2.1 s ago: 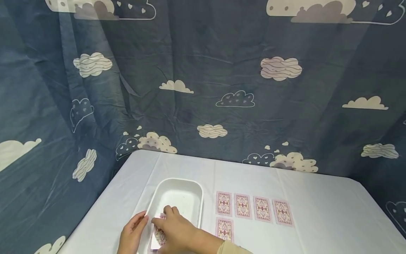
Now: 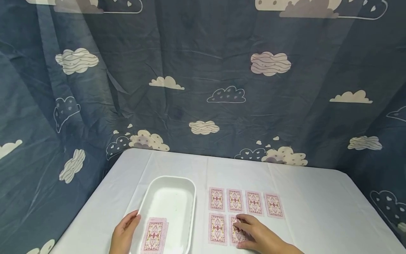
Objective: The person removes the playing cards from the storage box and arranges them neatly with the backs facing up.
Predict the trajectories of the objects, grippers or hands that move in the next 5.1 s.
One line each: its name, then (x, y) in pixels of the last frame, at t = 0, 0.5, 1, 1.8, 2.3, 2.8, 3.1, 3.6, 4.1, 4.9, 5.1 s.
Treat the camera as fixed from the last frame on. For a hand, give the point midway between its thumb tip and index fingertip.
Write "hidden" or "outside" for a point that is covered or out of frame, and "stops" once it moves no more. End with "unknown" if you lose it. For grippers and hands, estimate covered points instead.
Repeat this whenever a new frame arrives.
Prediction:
pink patterned playing card: (154, 236) (154, 236) (154, 236) (154, 236) (154, 236) (151, 233) (151, 233) (151, 229) (182, 212) (250, 236) (261, 236)
right hand: (241, 232) (236, 224) (199, 213) (158, 228) (159, 233) (156, 229) (156, 233) (152, 233) (179, 214) (248, 233) (258, 237)

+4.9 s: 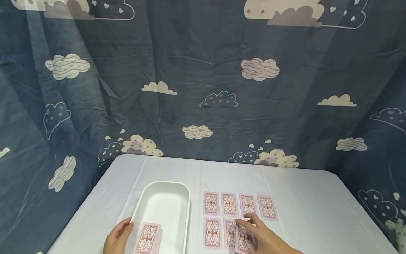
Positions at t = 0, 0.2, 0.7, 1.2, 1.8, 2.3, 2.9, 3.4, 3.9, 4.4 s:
pink patterned playing card: (244, 238) (255, 238) stops
pink patterned playing card: (147, 239) (147, 239) (147, 239) (147, 239) (147, 239) (147, 239) (145, 240) (144, 238) (163, 220) (227, 220)
right hand: (242, 236) (253, 239) (255, 242) (254, 238) (196, 212) (152, 229) (149, 239) (147, 243) (161, 226) (223, 220)

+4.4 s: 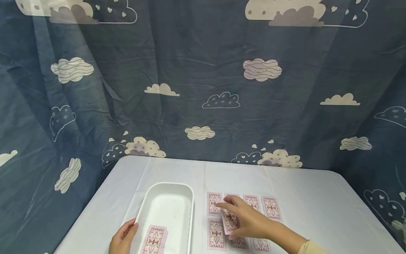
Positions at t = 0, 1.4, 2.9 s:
pink patterned playing card: (231, 220) (281, 239) (281, 239)
right hand: (228, 220) (280, 244) (151, 243)

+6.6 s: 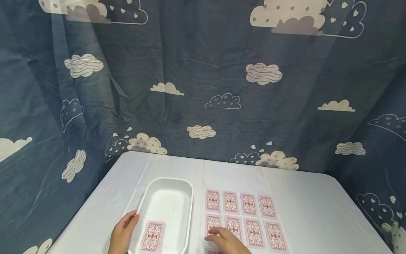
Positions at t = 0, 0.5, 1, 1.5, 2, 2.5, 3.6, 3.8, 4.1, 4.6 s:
pink patterned playing card: (152, 237) (152, 237) (152, 237) (152, 237) (152, 236) (151, 235) (150, 234) (152, 229) (163, 222) (182, 221)
right hand: (211, 244) (194, 222) (168, 221) (154, 239) (154, 238) (150, 238) (147, 238) (149, 234) (164, 225) (184, 221)

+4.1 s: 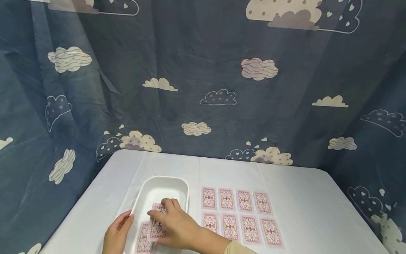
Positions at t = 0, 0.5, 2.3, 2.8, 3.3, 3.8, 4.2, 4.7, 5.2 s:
pink patterned playing card: (158, 222) (178, 221) outside (236, 252) stops
right hand: (159, 226) (180, 221) outside (232, 245) (186, 217) (152, 230) (149, 242) (147, 240) (145, 242)

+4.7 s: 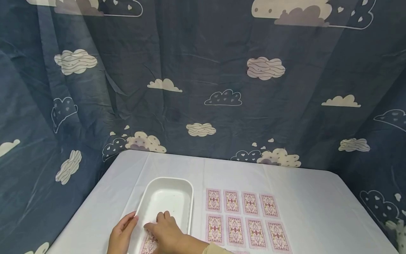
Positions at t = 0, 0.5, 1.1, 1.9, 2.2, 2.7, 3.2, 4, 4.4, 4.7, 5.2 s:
pink patterned playing card: (150, 240) (150, 239) (169, 223) hidden hidden hidden outside hidden hidden hidden hidden
right hand: (152, 242) (150, 244) (167, 227) unknown

